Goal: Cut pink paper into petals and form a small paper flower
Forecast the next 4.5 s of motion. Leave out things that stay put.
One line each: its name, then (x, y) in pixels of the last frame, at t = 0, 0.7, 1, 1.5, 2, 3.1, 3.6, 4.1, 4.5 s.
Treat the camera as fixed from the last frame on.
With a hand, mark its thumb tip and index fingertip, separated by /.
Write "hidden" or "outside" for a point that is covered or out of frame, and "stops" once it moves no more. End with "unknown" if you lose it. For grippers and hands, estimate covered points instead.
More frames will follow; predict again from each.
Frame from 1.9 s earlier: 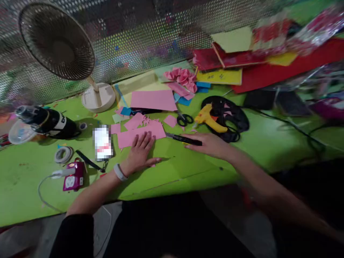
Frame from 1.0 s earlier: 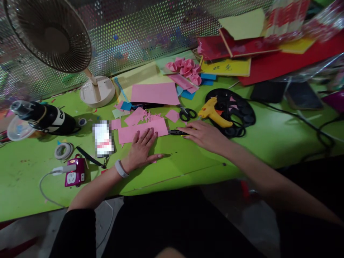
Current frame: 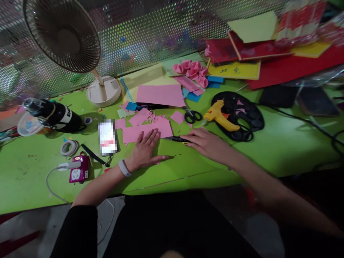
black and yellow utility knife: (183, 140) (185, 136) (181, 136) (178, 138) (176, 139) (176, 139) (172, 139) (169, 139) (168, 139)
pink paper strip: (147, 131) (151, 130) (151, 130) (152, 130) stops
left hand: (166, 159)/(161, 131) (160, 158)/(156, 131) (161, 158)/(156, 131) (161, 157)/(156, 131) (161, 157)/(156, 131) (158, 160)/(151, 133) (158, 160)/(150, 132) stops
right hand: (185, 142)/(177, 138) (188, 140)/(181, 134) (184, 138)/(176, 134) (181, 141)/(173, 137) (179, 141)/(172, 136) (180, 141)/(173, 136) (176, 141)/(169, 136) (175, 142)/(167, 138) (173, 142)/(165, 138)

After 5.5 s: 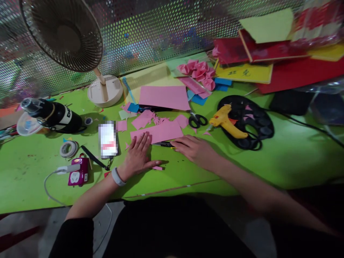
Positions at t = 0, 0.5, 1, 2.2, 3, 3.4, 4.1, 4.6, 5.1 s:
black and yellow utility knife: (170, 145) (168, 145) (163, 147) (164, 146) (163, 146) (162, 148) (157, 151) (155, 151) (153, 153)
left hand: (160, 164)/(152, 135) (161, 163)/(152, 134) (156, 162)/(146, 136) (156, 159)/(146, 135) (155, 158)/(147, 135) (143, 142)/(142, 135) (135, 139)/(138, 139) stops
right hand: (178, 148)/(169, 145) (179, 147)/(172, 143) (178, 148)/(170, 143) (172, 146)/(165, 143) (172, 146)/(165, 144) (172, 148)/(166, 145) (167, 148)/(162, 144) (165, 149)/(160, 146) (162, 150)/(156, 147)

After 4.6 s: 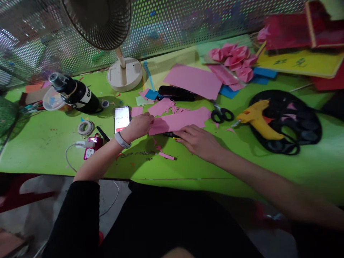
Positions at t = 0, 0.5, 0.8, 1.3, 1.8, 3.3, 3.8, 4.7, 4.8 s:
black and yellow utility knife: (173, 135) (170, 137) (169, 136) (225, 75) (225, 81) stops
pink paper strip: (175, 121) (175, 122) (175, 121) (176, 119) (176, 120) (176, 121) (171, 114) (161, 108) (161, 108)
pink paper sheet: (193, 81) (193, 81) (193, 81) (193, 81) (193, 81) (193, 81) (193, 81) (230, 53) (195, 104)
left hand: (149, 124)/(152, 125) (149, 123)/(151, 125) (150, 123)/(151, 124) (155, 127)/(151, 125) (157, 136)/(155, 126) (161, 129)/(160, 112) (161, 112)/(161, 109) (154, 101)/(147, 67) (156, 112)/(151, 72)
right hand: (180, 139)/(174, 135) (176, 139)/(169, 136) (173, 140)/(166, 137) (216, 86)/(215, 80) (199, 95)/(196, 95) (188, 115)/(187, 111) (195, 101)/(189, 99) (211, 103)/(202, 99) (199, 128)/(189, 126)

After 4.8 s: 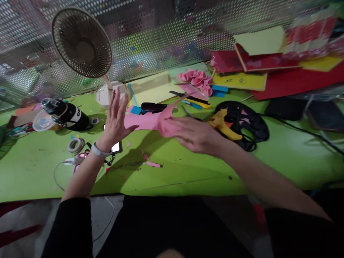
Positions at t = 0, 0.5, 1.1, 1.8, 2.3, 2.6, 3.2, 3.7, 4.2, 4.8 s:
pink paper sheet: (169, 118) (160, 153) (164, 144) (162, 143) (162, 143) (162, 142) (162, 142) (162, 141) stops
left hand: (139, 126)/(129, 97) (141, 163)/(149, 161) (148, 154)/(149, 136) (167, 174)/(169, 145) stops
right hand: (176, 137)/(167, 136) (184, 167)/(178, 168) (179, 146)/(180, 148) (174, 164)/(168, 146) (174, 164)/(168, 143) (173, 163)/(169, 142) (173, 162)/(168, 143) stops

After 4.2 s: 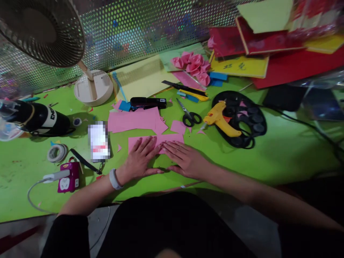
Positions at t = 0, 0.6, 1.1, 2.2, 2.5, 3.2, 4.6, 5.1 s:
black and yellow utility knife: (188, 90) (188, 90) (188, 90) (188, 90) (188, 90) (182, 87) (193, 143) (191, 143)
pink paper sheet: (156, 145) (157, 143) (156, 144) (156, 146) (153, 146) (141, 140) (145, 139) (146, 139)
left hand: (162, 175)/(163, 144) (161, 174)/(163, 144) (158, 178)/(161, 145) (141, 182)/(140, 151) (139, 184)/(136, 152) (153, 172)/(150, 143) (156, 172)/(156, 142) (156, 171)/(156, 142)
right hand: (167, 167)/(161, 148) (167, 166)/(160, 146) (170, 171)/(164, 146) (167, 178)/(162, 151) (177, 178)/(181, 152) (187, 94)/(184, 86) (195, 149)/(188, 137) (191, 149)/(183, 137)

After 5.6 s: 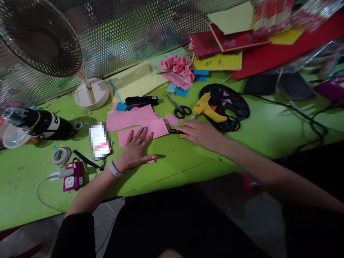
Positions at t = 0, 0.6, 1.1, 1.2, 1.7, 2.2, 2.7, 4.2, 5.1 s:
black and yellow utility knife: (178, 132) (178, 134) (178, 137) (178, 137) (180, 135) (179, 136) (177, 136) (172, 137) (169, 137)
right hand: (180, 135)/(172, 129) (183, 137)/(174, 133) (180, 140)/(172, 136) (179, 140)/(173, 135) (180, 138)/(176, 133) (180, 138)/(174, 133) (179, 138)/(174, 134) (175, 140)/(172, 138) (174, 140)/(169, 138)

